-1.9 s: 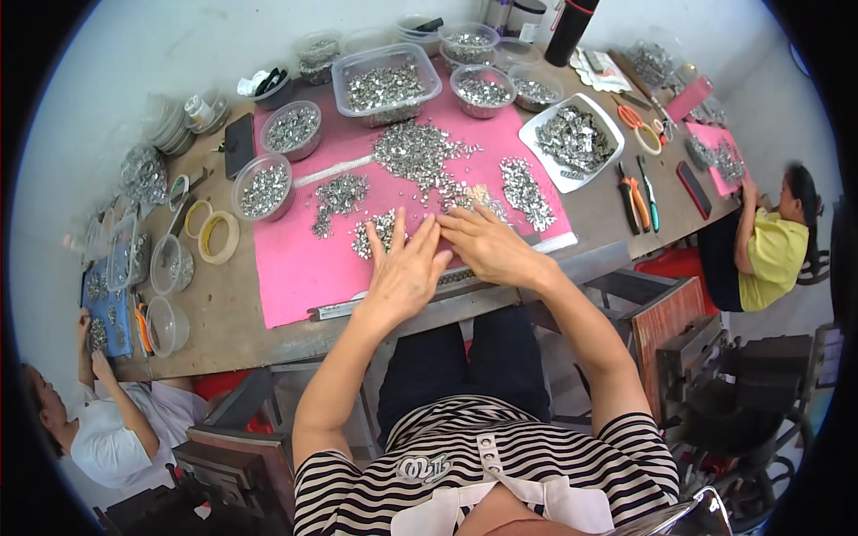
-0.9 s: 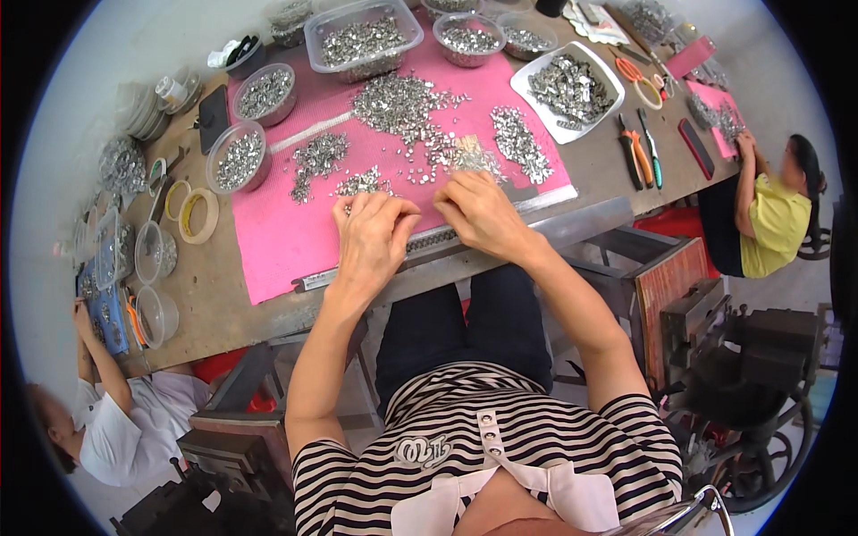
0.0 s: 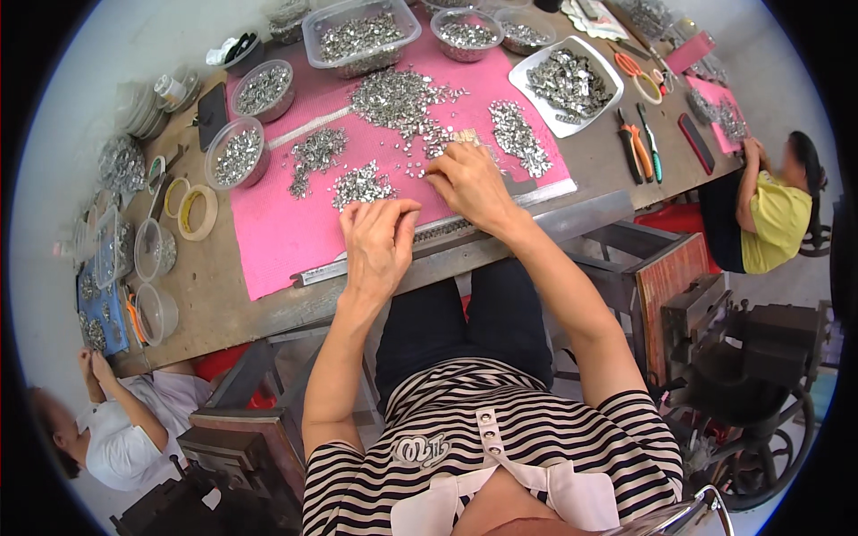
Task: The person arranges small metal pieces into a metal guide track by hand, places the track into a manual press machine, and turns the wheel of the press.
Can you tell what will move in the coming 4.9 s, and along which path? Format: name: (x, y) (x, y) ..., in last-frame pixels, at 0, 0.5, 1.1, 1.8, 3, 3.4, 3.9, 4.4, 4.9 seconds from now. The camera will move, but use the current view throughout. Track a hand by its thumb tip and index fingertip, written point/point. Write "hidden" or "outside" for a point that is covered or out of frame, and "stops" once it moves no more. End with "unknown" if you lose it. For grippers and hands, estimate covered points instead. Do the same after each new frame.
left hand: (413, 215)/(413, 207) (412, 175)/(410, 170) (405, 186)/(402, 181) (423, 239)/(421, 232) (404, 177)/(401, 174) (405, 238)/(403, 231) (398, 238)/(401, 228) (400, 180)/(403, 173) (405, 189)/(404, 183)
right hand: (431, 175)/(435, 169) (447, 227)/(451, 219) (428, 175)/(431, 170) (459, 227)/(457, 218) (429, 239)/(431, 231) (421, 168)/(421, 164) (425, 227)/(427, 220) (429, 222)/(430, 216) (437, 176)/(441, 172)

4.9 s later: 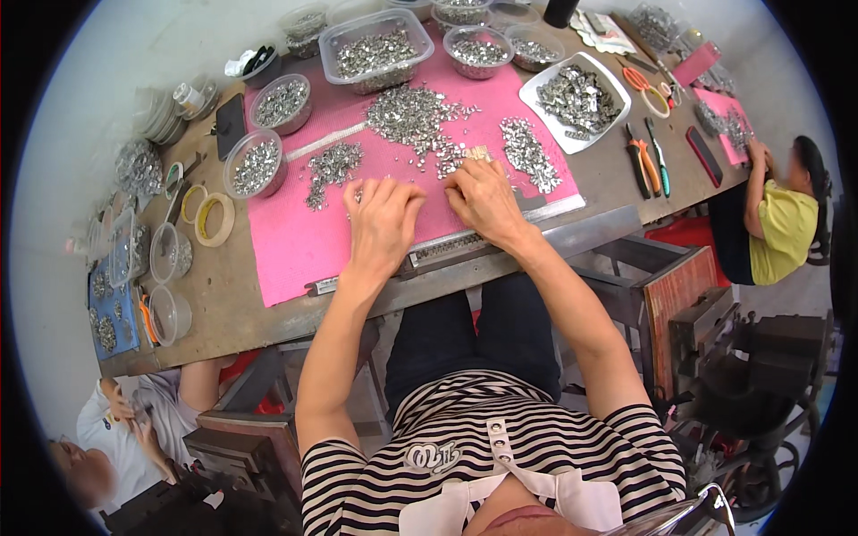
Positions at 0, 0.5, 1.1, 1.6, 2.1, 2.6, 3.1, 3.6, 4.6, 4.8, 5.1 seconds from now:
left hand: (419, 202)/(418, 197) (415, 258)/(413, 250) (423, 244)/(413, 230) (438, 197)/(438, 164) (426, 200)/(424, 192) (430, 191)/(428, 186) (425, 193)/(423, 188) (463, 245)/(461, 239) (468, 241)/(468, 228) (457, 237)/(459, 223) (473, 236)/(469, 222)
right hand: (450, 190)/(454, 187) (469, 242)/(473, 235) (471, 241)/(471, 230) (458, 193)/(449, 170) (462, 201)/(460, 195) (455, 184)/(460, 180) (447, 182)/(450, 175) (480, 234)/(483, 229) (487, 237)/(486, 214) (483, 242)/(480, 220) (492, 231)/(493, 209)

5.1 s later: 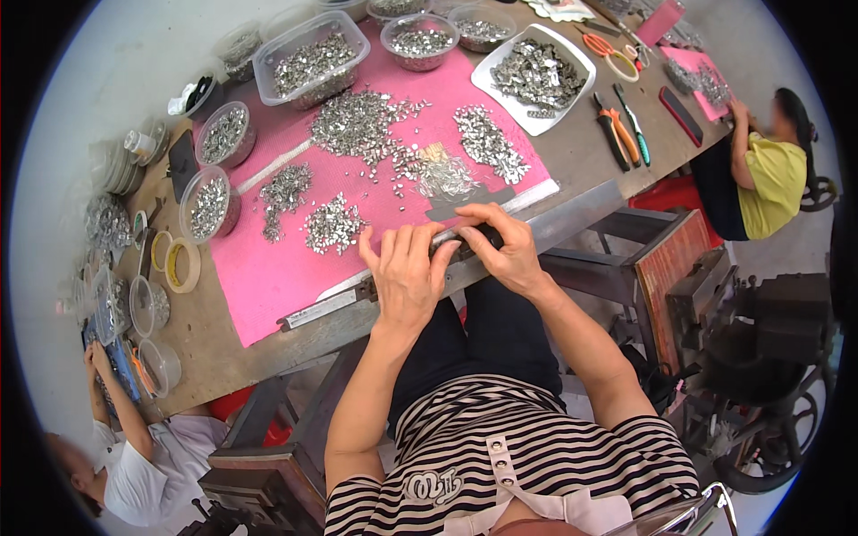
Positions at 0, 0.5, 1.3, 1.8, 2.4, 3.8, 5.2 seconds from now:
flat silver metal strip: (326, 306) (316, 308) (426, 256) (428, 262) (411, 268) stops
left hand: (441, 242)/(434, 228) (312, 318)/(291, 301) (427, 267)/(424, 241) (432, 271)/(426, 250) (373, 121)/(370, 117) (411, 224)/(407, 219) (440, 259)/(439, 252)
right hand: (460, 234)/(458, 210) (464, 228)/(458, 211) (484, 244)/(479, 230) (459, 179)/(455, 170) (422, 131)/(427, 128) (455, 249)/(459, 243) (463, 242)/(461, 235)

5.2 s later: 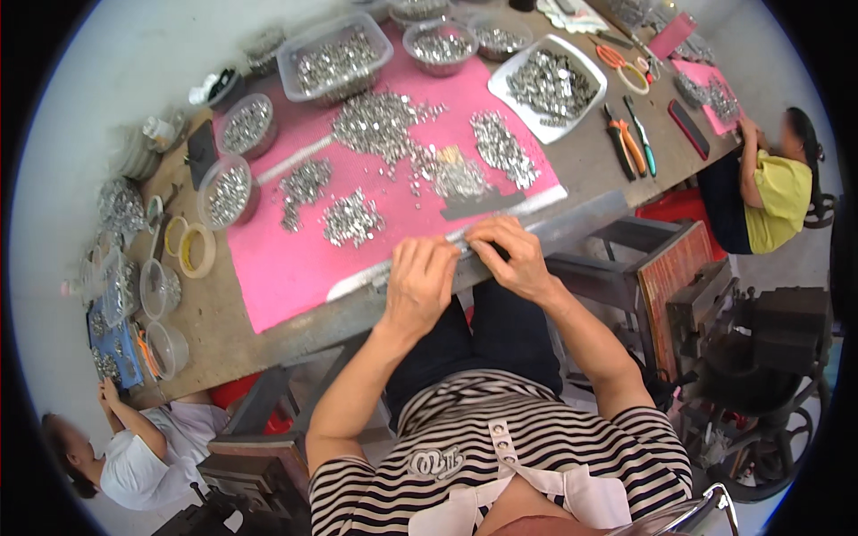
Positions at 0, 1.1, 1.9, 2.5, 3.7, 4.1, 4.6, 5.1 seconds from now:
left hand: (453, 258)/(453, 250) (376, 127)/(374, 122) (415, 230)/(414, 225) (412, 232)/(409, 228) (417, 229)/(416, 225) (416, 228)/(416, 223) (427, 242)/(426, 236) (419, 245)/(418, 240)
right hand: (475, 242)/(474, 236) (404, 129)/(406, 127) (444, 217)/(445, 212) (452, 213)/(456, 210) (460, 208)/(460, 205) (464, 206)/(463, 200) (458, 211)/(459, 206) (455, 250)/(459, 247)

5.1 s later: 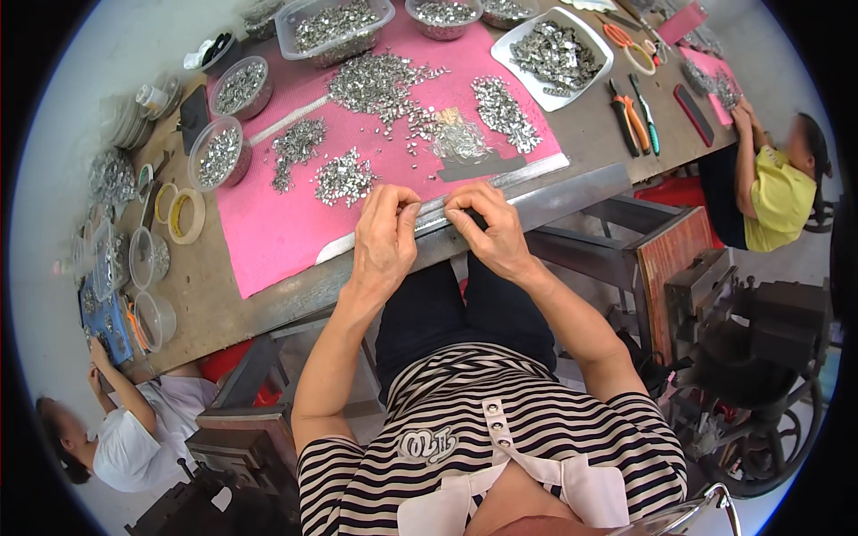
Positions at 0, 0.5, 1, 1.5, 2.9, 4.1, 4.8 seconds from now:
left hand: (412, 206)/(411, 201) (409, 206)/(408, 199) (398, 210)/(398, 204) (432, 219)/(431, 213) (443, 162)/(442, 152) (422, 215)/(424, 203) (426, 221)/(419, 216)
right hand: (449, 213)/(454, 210) (453, 214)/(453, 204) (426, 167)/(429, 160) (396, 99)/(397, 90) (477, 174)/(474, 168) (472, 189)/(472, 184) (458, 208)/(457, 205)

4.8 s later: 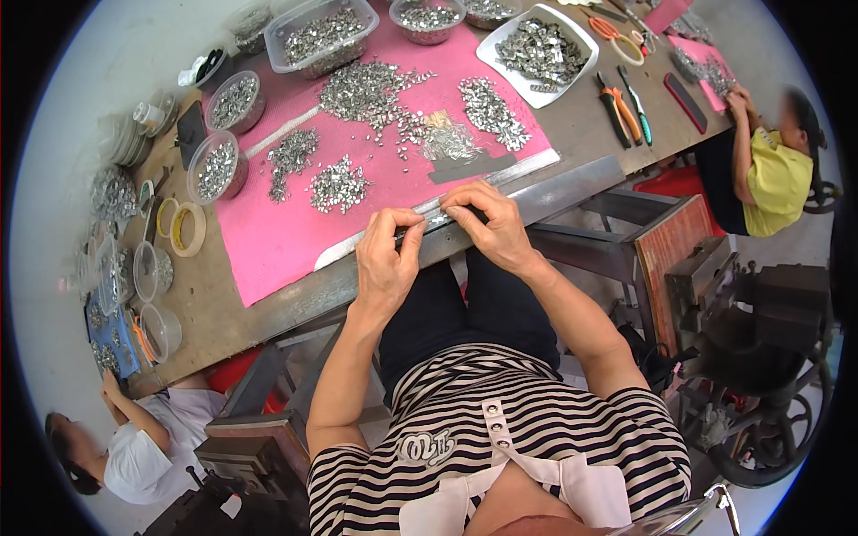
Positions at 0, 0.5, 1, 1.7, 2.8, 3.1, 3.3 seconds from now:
left hand: (420, 223)/(412, 218) (431, 220)/(424, 215) (430, 221)/(424, 215) (430, 222)/(431, 216) (429, 228)/(426, 209) (431, 228)/(428, 208) unknown

